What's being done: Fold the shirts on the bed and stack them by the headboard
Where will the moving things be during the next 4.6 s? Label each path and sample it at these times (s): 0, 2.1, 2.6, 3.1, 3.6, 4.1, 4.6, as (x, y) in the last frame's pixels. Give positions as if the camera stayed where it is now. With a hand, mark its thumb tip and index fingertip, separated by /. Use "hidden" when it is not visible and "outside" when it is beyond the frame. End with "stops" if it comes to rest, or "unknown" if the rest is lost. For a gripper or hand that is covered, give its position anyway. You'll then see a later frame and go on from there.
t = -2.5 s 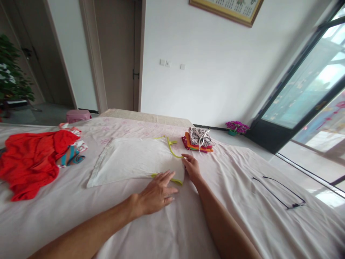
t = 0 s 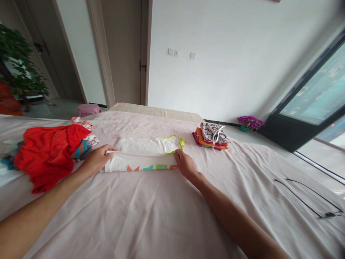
white printed shirt with yellow-green trim: (144, 155) (148, 153) (147, 153) (149, 153) (150, 152) (152, 154) (149, 154)
right hand: (176, 154)/(174, 155) (187, 155)/(186, 156) (187, 155)/(188, 158) (187, 153)/(187, 151) (170, 165)/(167, 154) (179, 149)/(176, 150) (180, 136)/(179, 136)

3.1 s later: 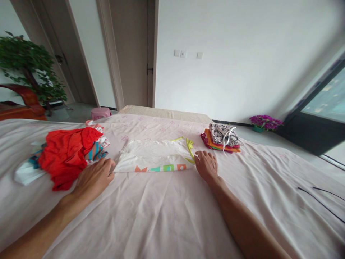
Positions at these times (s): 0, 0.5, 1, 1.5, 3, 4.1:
left hand: (112, 170)/(113, 167) (141, 165)/(141, 154) (138, 166)/(141, 154) (142, 168)/(150, 159) (127, 149)/(129, 149) (133, 150)/(131, 154)
right hand: (196, 156)/(195, 154) (178, 169)/(175, 157) (186, 152)/(184, 153) (187, 138)/(186, 138) (187, 154)/(183, 154) (175, 159)/(172, 153)

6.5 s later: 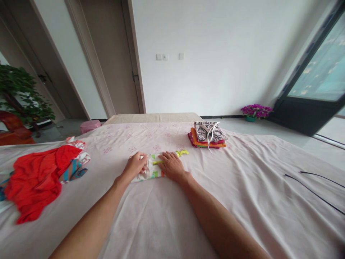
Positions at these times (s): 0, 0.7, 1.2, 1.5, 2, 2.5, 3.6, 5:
white printed shirt with yellow-green trim: (154, 166) (152, 167) (145, 167) (135, 167) (147, 164) (153, 167) (148, 170) (207, 127)
left hand: (146, 156)/(145, 156) (141, 160)/(141, 153) (136, 162)/(134, 163) (120, 153)/(122, 151) (161, 163)/(163, 158) (155, 170)/(154, 159) (122, 172)/(122, 165) (125, 172)/(126, 165)
right hand: (159, 164)/(159, 157) (161, 161)/(159, 154) (149, 171)/(146, 162) (165, 152)/(161, 150) (173, 149)/(169, 150) (157, 166)/(156, 156) (153, 162)/(157, 161) (216, 125)/(222, 123)

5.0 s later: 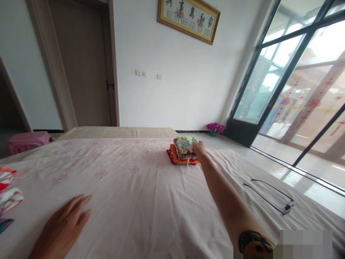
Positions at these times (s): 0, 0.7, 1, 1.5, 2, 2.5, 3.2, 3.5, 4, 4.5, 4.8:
red T-shirt: (4, 178) (4, 178) (4, 178) (4, 178) (4, 178) (4, 178) outside outside (34, 207) (104, 208) (103, 210)
left hand: (87, 210)/(89, 198) (87, 210)/(90, 198) (87, 209)/(90, 197) (86, 208)/(89, 196) (87, 218)/(90, 200) (79, 232)/(85, 209) outside outside (75, 224)/(85, 205) (60, 219)/(55, 204) (63, 221)/(69, 217)
right hand: (193, 142)/(196, 140) (177, 147)/(178, 140) (170, 151)/(169, 147) (148, 199)/(149, 185) (151, 196)/(151, 184) (153, 193)/(153, 183) (154, 188)/(154, 183) (155, 189)/(154, 183) stops

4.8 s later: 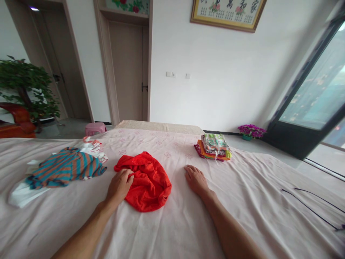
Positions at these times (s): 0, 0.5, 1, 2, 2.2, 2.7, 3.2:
red T-shirt: (146, 181) (148, 183) (149, 182) (157, 175) (159, 173) (159, 166) (145, 169)
left hand: (132, 175)/(133, 174) (139, 177)/(139, 184) (141, 177)/(140, 185) (132, 173)/(135, 165) (144, 180)/(147, 174) (138, 173)/(139, 171) (130, 166)/(130, 163)
right hand: (187, 173)/(185, 168) (187, 174)/(184, 169) (163, 169)/(161, 172) (175, 159)/(175, 155) (176, 158)/(175, 153) (179, 153)/(179, 150) (171, 157)/(171, 152)

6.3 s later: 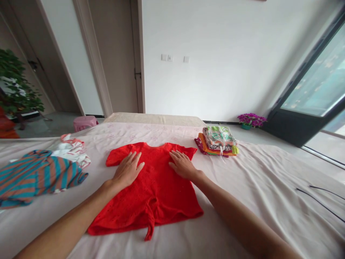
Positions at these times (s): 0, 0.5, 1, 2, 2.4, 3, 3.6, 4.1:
left hand: (141, 164)/(139, 154) (135, 181)/(139, 171) (143, 203)/(143, 207) (147, 208)/(148, 207) (145, 207)/(149, 206) (141, 204)/(147, 198) (144, 218)/(148, 220) (145, 216)/(143, 222)
right hand: (172, 162)/(171, 152) (185, 162)/(186, 153) (163, 205)/(156, 201) (156, 207)/(156, 189) (163, 201)/(158, 189) (164, 192)/(159, 183) (178, 209)/(167, 217) (171, 216)/(167, 217)

